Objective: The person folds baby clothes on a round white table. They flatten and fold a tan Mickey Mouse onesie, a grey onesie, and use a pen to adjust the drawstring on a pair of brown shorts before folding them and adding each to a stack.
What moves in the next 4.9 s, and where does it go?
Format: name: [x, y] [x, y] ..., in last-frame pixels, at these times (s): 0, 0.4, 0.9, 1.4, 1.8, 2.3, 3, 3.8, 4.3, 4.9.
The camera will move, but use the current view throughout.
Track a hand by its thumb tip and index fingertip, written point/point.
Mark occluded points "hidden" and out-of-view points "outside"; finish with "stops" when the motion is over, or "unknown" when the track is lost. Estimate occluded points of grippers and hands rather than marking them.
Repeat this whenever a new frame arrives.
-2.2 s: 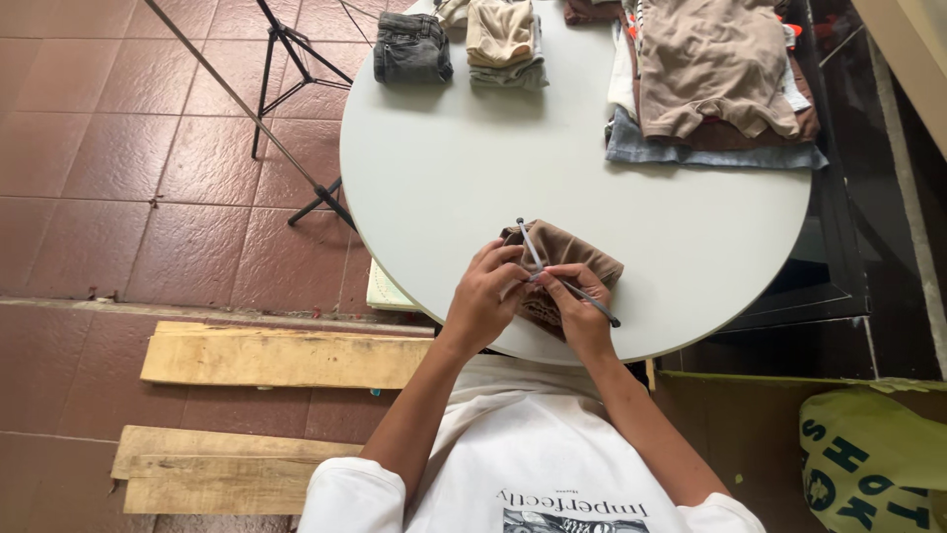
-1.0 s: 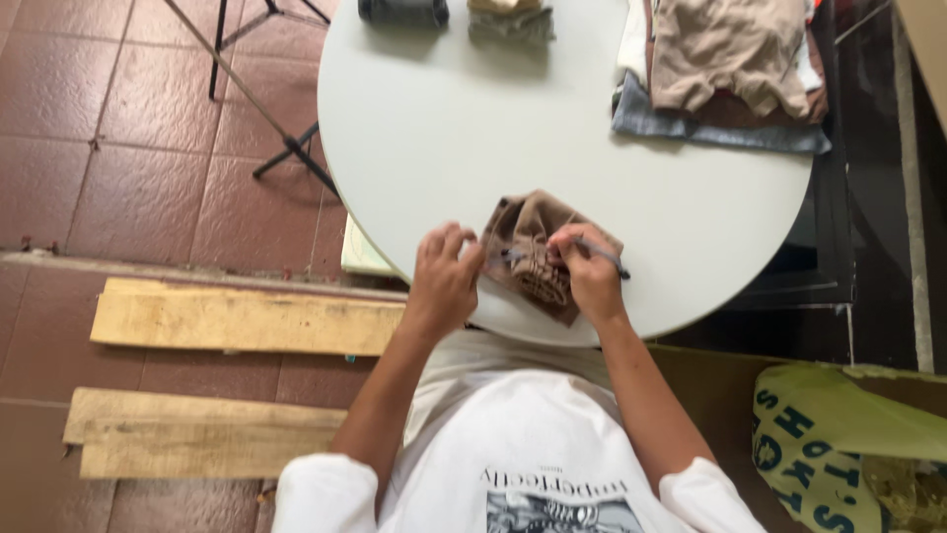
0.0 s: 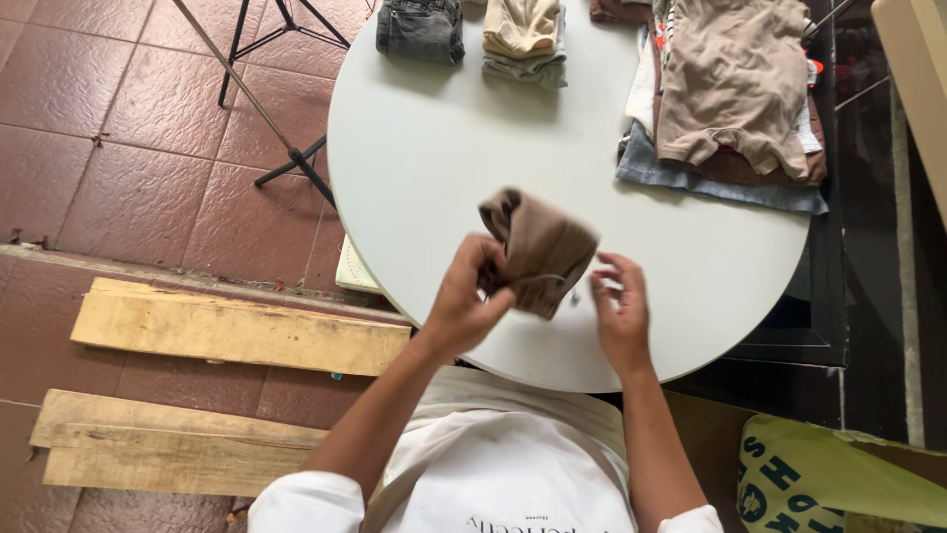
brown drawstring shorts: [539, 252] [636, 183] [680, 43] [613, 21] [615, 21] [603, 45] stops
tan onesie with orange sleeves: [732, 67] [732, 67] [732, 67] [732, 67] [732, 67] [742, 47] [632, 227] [525, 259] [546, 274] [537, 283]
left hand: [512, 293]/[502, 265] [593, 228]/[582, 190] [497, 153]/[506, 134] [504, 147]/[510, 138] [503, 148]/[510, 141] [497, 152]/[504, 148] [549, 275]/[560, 234] [390, 160]/[402, 139] [478, 338]/[475, 267] [417, 331]/[416, 323]
right hand: [591, 278]/[598, 254] [641, 234]/[664, 204] [703, 85]/[728, 59] [586, 65]/[597, 31] [581, 72]/[590, 27] [718, 113]/[722, 115] [580, 267]/[572, 248] [657, 293]/[641, 252] [585, 358]/[629, 293] [645, 370]/[648, 367]

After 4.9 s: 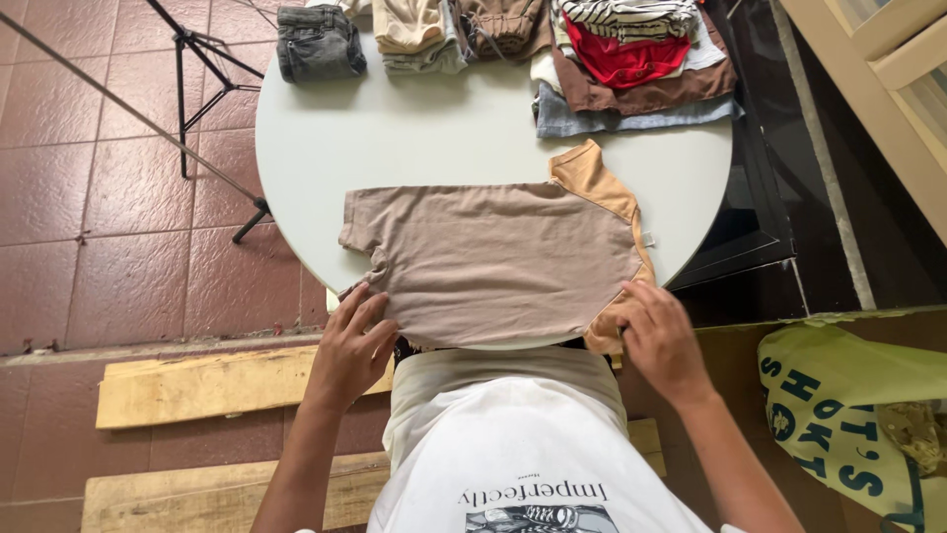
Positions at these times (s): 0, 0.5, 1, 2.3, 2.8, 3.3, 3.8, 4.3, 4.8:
tan onesie with orange sleeves: [496, 259] [503, 254] [497, 250] [487, 225] [482, 226] [476, 230] [482, 230] stops
left hand: [395, 334]/[392, 326] [405, 301]/[407, 289] [386, 312]/[388, 297] [358, 200]/[361, 201] [342, 214]/[353, 207] [402, 223]/[409, 205] [443, 249]/[434, 208] [444, 247]/[432, 206] [441, 245]/[401, 200]
right hand: [625, 317]/[625, 313] [586, 333]/[584, 311] [645, 298]/[647, 284] [575, 156]/[579, 144] [567, 146]/[568, 142] [563, 161]/[563, 159] [549, 160]/[568, 155] [524, 189]/[539, 186] [526, 191]/[542, 186]

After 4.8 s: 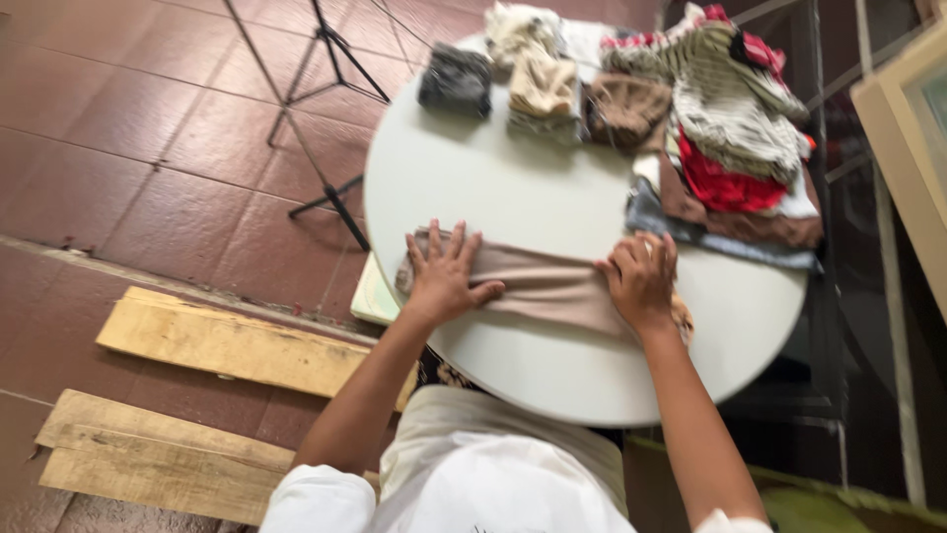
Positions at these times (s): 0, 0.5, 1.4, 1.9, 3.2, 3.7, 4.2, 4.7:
tan onesie with orange sleeves: [545, 286] [519, 266] [511, 259] [511, 264] [566, 291] [572, 291] [564, 291] [562, 287]
left hand: [502, 283]/[477, 229] [471, 248]/[450, 206] [420, 237]/[435, 211] [461, 240]/[447, 204] [567, 259]/[567, 255] [572, 265]/[566, 263] [539, 243]/[520, 239] [531, 229]/[512, 225]
right hand: [595, 261]/[612, 261] [564, 237]/[578, 237] [515, 280]/[530, 243] [504, 300]/[523, 244] [630, 305]/[651, 276] [624, 282]/[629, 273] [622, 274]/[638, 271] [644, 271]/[652, 264]

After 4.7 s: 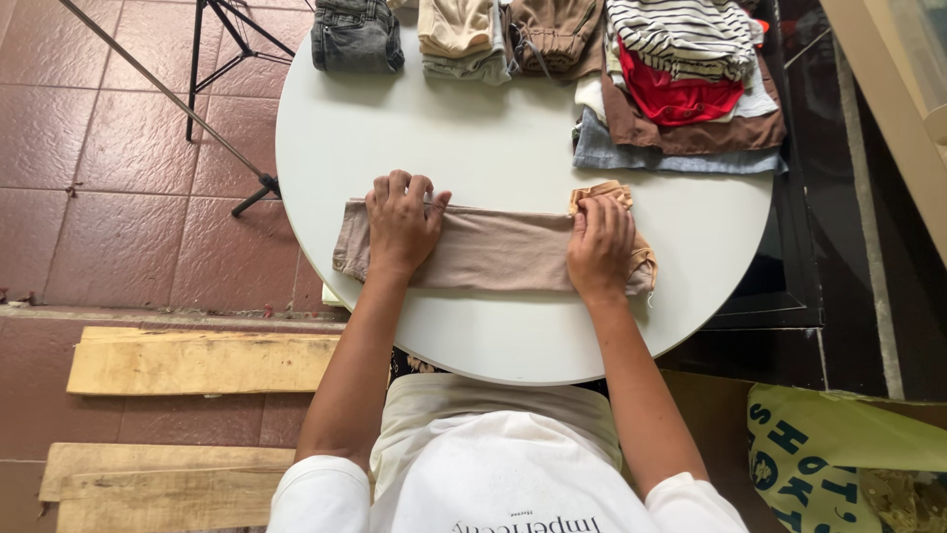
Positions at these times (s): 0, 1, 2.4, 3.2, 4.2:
tan onesie with orange sleeves: [496, 249] [501, 251] [504, 249] [508, 247] [447, 238]
left hand: [448, 195]/[429, 194] [449, 198]/[433, 195] [448, 200]/[434, 190] [448, 200]/[434, 188] [513, 221]/[520, 224]
right hand: [577, 213]/[585, 204] [606, 234]/[588, 201] [610, 245]/[595, 229] [615, 242]/[639, 237] [534, 242]/[541, 200]

